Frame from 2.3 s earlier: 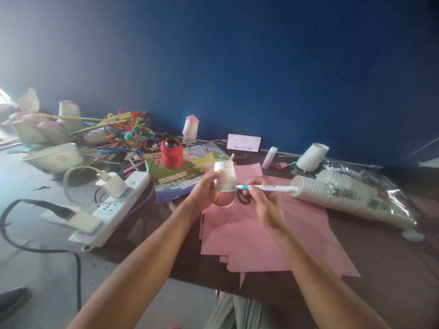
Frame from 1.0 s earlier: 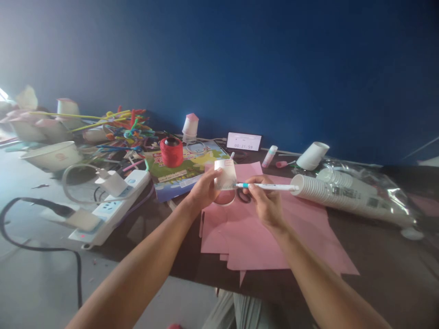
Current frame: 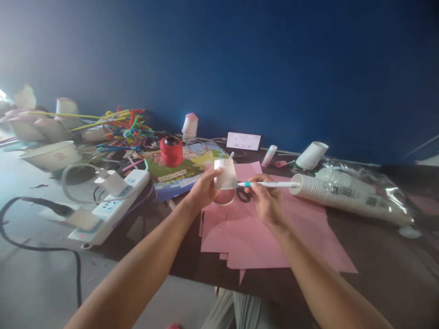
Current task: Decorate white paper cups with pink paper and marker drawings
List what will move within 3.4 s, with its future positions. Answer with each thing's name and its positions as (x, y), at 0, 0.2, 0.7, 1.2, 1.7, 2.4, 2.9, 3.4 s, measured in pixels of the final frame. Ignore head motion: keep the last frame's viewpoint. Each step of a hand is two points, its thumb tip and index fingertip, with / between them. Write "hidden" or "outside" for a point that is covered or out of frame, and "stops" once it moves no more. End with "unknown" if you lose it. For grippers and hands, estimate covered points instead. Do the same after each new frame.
right hand: (252, 182)/(250, 184) (253, 181)/(251, 183) (252, 180)/(251, 181) (250, 183)/(248, 184) (254, 179)/(252, 181) (251, 182)/(250, 184) (254, 179)/(253, 181) (256, 176)/(252, 169)

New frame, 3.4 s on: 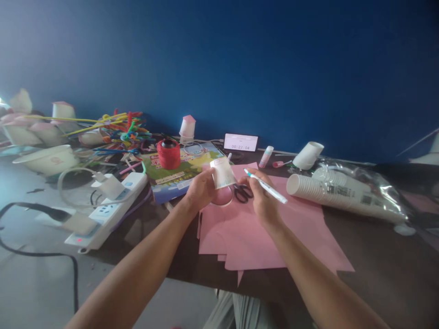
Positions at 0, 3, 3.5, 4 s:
right hand: (253, 177)/(248, 171) (245, 186)/(243, 187) (246, 184)/(244, 185) (248, 182)/(245, 183)

